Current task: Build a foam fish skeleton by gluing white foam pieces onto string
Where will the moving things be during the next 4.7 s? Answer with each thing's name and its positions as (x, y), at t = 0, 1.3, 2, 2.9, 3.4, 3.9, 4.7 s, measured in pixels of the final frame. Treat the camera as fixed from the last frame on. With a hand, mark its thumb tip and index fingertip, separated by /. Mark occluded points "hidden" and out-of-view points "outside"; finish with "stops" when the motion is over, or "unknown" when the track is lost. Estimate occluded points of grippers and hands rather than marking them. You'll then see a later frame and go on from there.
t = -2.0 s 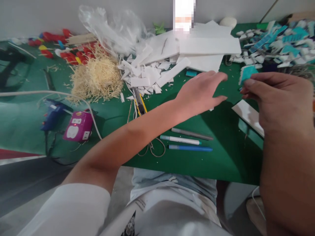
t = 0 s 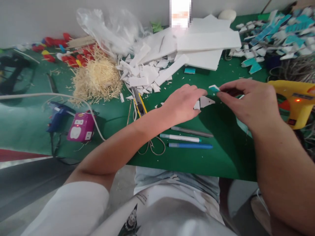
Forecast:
small foam rectangle with teal backing: (214, 89) (214, 86) (178, 38) (200, 63) (202, 68) (191, 77) hidden
left hand: (194, 108)/(204, 96) (208, 87)/(205, 89) (172, 44)/(172, 52) (194, 61)/(192, 68) (196, 70)/(195, 74) (186, 80)/(184, 82) (208, 96)/(208, 100)
right hand: (216, 96)/(215, 94) (205, 97)/(212, 82) (239, 72)/(253, 56) (232, 76)/(247, 41) (231, 81)/(238, 60) (226, 80)/(230, 71) (229, 81)/(227, 72)

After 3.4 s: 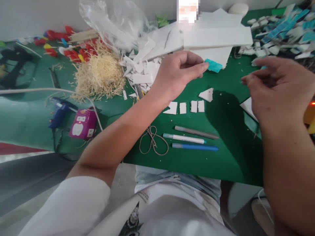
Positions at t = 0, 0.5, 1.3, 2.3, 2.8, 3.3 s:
small foam rectangle with teal backing: (213, 66) (199, 76) hidden (186, 87) (186, 87) (188, 84)
left hand: (205, 67)/(204, 72) (193, 78)/(192, 80) (216, 95)/(216, 101) (145, 41)/(139, 34) (179, 81)/(186, 68) (183, 88)/(191, 78)
right hand: (241, 81)/(251, 58) (237, 79)/(243, 70) (243, 80)/(242, 70) (218, 94)/(212, 80) (211, 97)/(204, 83) (211, 100)/(205, 86)

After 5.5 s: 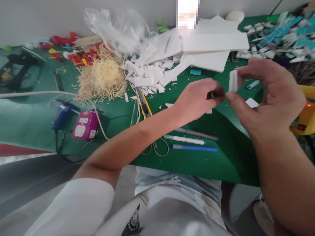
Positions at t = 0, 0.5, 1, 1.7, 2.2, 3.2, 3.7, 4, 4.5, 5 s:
white triangular foam fish head: (235, 81) (250, 79) (226, 92) (226, 92) (226, 92) (231, 95) (228, 112) (227, 111) (225, 111) (221, 112)
left hand: (217, 97)/(223, 96) (209, 77)/(199, 91) (172, 96)/(178, 90) (176, 114)/(181, 97) (180, 113)/(188, 99) (178, 111)/(183, 98) (176, 112)/(181, 99) (176, 115)/(182, 99) (171, 113)/(178, 100) (178, 113)/(185, 98)
right hand: (225, 95)/(238, 63) (237, 87)/(248, 67) (212, 102)/(211, 90) (208, 111)/(201, 99) (202, 113)/(196, 98) (227, 100)/(223, 87) (222, 114)/(218, 99) (219, 112)/(214, 99) (220, 112)/(215, 100) (210, 113)/(204, 99)

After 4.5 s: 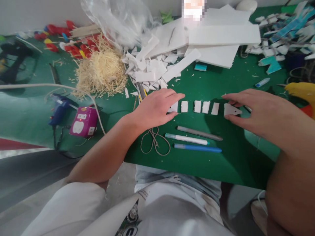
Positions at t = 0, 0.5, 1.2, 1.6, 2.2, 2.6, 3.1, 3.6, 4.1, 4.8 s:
left hand: (174, 110)/(182, 97) (181, 111)/(189, 96) (179, 109)/(188, 96) (179, 109)/(188, 97) (181, 111)/(188, 96) (200, 101)/(206, 82) (216, 30)/(210, 48) (172, 46)/outside (165, 89)/(162, 92) (151, 142)/(154, 141)
right hand: (225, 111)/(220, 98) (215, 112)/(209, 97) (202, 111)/(196, 90) (198, 110)/(190, 90) (228, 92)/(233, 63) (267, 83)/(273, 42) (296, 79)/(314, 38) (239, 92)/(243, 81) (219, 105)/(219, 95) (230, 95)/(224, 87)

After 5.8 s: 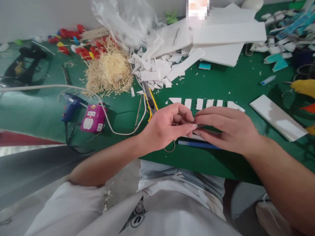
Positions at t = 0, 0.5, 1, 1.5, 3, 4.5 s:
twine string: (171, 144) (172, 130) (154, 134) (187, 137) (165, 118) (164, 121)
left hand: (196, 128)/(190, 122) (161, 128)/(162, 136) (112, 130)/(113, 130) (184, 138)/(182, 147) (170, 102)/(177, 102) (167, 103)/(173, 103)
right hand: (196, 127)/(192, 129) (223, 107)/(221, 112) (219, 110)/(231, 119) (193, 144)/(185, 142) (243, 109)/(237, 108) (234, 111)/(233, 110)

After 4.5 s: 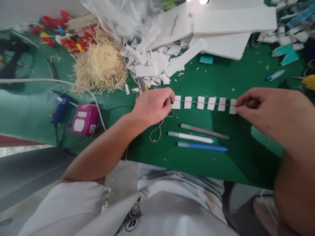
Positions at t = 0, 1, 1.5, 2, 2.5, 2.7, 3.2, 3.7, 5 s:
twine string: (162, 122) (186, 143) (193, 124) (166, 124) (162, 125) (162, 125) (164, 124) (169, 126) (178, 128)
yellow utility knife: (142, 86) (142, 86) (142, 86) (142, 86) (147, 93) (137, 95) (141, 57) (197, 67) (178, 93)
left hand: (165, 101)/(172, 102) (180, 143)/(180, 148) (190, 121)/(190, 125) (168, 106)/(168, 106) (148, 108)/(142, 92) (139, 112)/(130, 89) (150, 91)/(150, 82) (194, 88)/(177, 101) (174, 114)/(171, 121)
right hand: (239, 111)/(238, 110) (240, 110)/(238, 108) (187, 131)/(191, 123) (191, 134)/(197, 134) (194, 132)/(199, 133) (194, 130)/(199, 132) (196, 119)/(206, 120) (204, 105)/(212, 109) (189, 144)/(195, 136)

